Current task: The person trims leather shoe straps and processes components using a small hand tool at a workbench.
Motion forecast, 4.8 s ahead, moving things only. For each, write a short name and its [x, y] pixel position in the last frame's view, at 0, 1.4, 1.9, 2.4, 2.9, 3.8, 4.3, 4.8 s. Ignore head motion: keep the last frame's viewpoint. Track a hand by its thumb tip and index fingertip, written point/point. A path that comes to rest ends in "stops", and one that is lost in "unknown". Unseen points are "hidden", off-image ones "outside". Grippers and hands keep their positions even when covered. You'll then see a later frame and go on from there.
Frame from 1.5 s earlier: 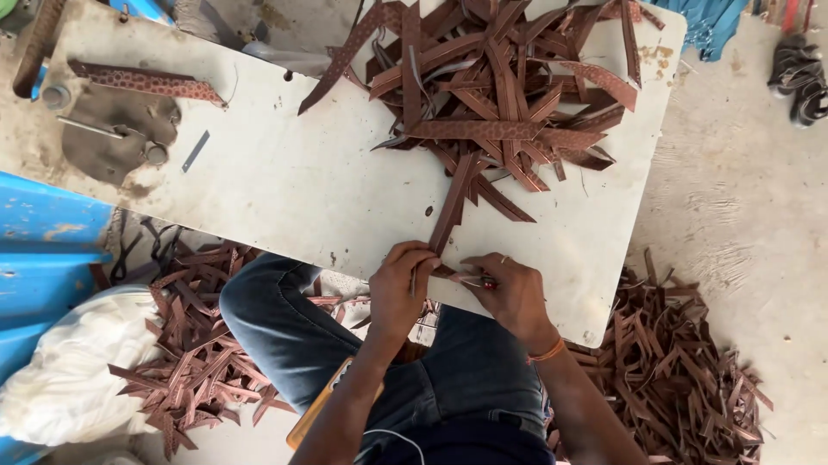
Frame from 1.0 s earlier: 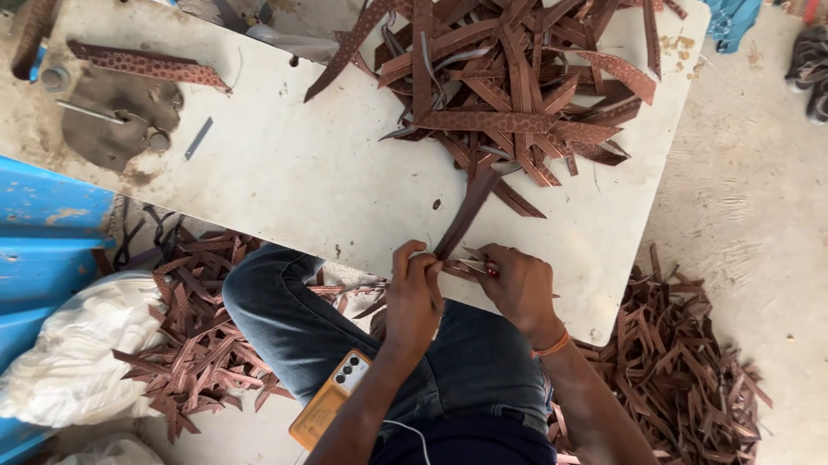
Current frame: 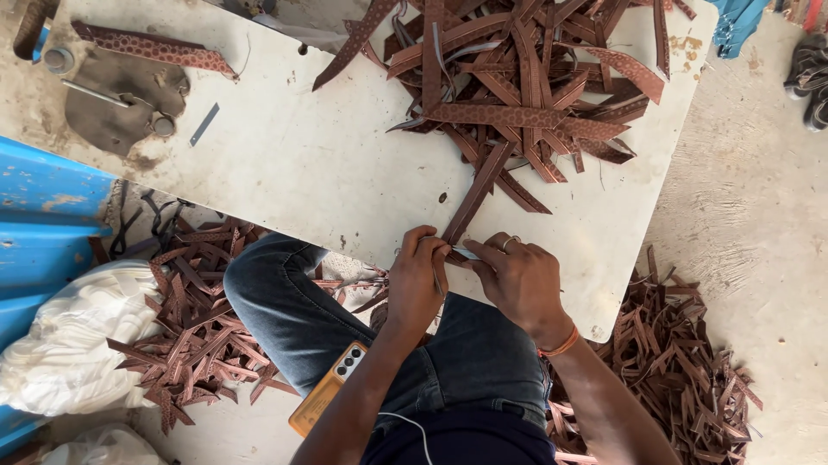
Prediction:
small metal thread snips with red handle: [466, 253] [458, 247] [457, 253] [471, 261] [509, 282] [504, 201] [551, 236] [462, 250]
brown V-shaped leather strap: [458, 225] [451, 224] [453, 226] [453, 230] [495, 238] hidden hidden hidden
brown patterned V-shaped leather strap: [471, 114] [471, 114] [471, 114] [471, 114] [471, 114] [466, 140] [428, 205] [438, 211]
left hand: [443, 249]/[441, 246] [423, 243]/[427, 244] [427, 252]/[422, 249] [414, 246]/[413, 248] [289, 296]/[293, 289] [393, 292]/[392, 271] [419, 244]/[428, 242] [434, 249]/[430, 238]
right hand: [469, 261]/[467, 242] [465, 252]/[458, 242] [455, 261]/[458, 243] [459, 273]/[471, 242] [491, 286]/[497, 270] [496, 194]/[494, 165] [511, 224]/[513, 200] [464, 260]/[462, 233]

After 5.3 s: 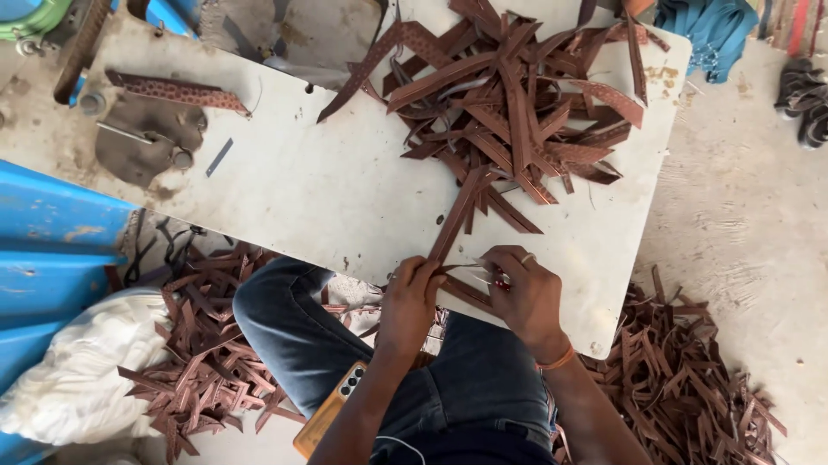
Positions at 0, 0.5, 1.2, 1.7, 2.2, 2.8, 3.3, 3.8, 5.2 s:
small metal thread snips with red handle: [489, 274] [469, 287] [464, 280] [458, 276] [459, 276] [458, 274] [462, 277] [456, 273] [462, 276]
right hand: [492, 271]/[488, 258] [469, 282]/[466, 263] [456, 291]/[461, 263] [460, 282]/[461, 272] [462, 284]/[462, 271] [455, 279]/[459, 272] [464, 280]/[462, 267] [461, 278]/[464, 272] [464, 283]/[465, 274]

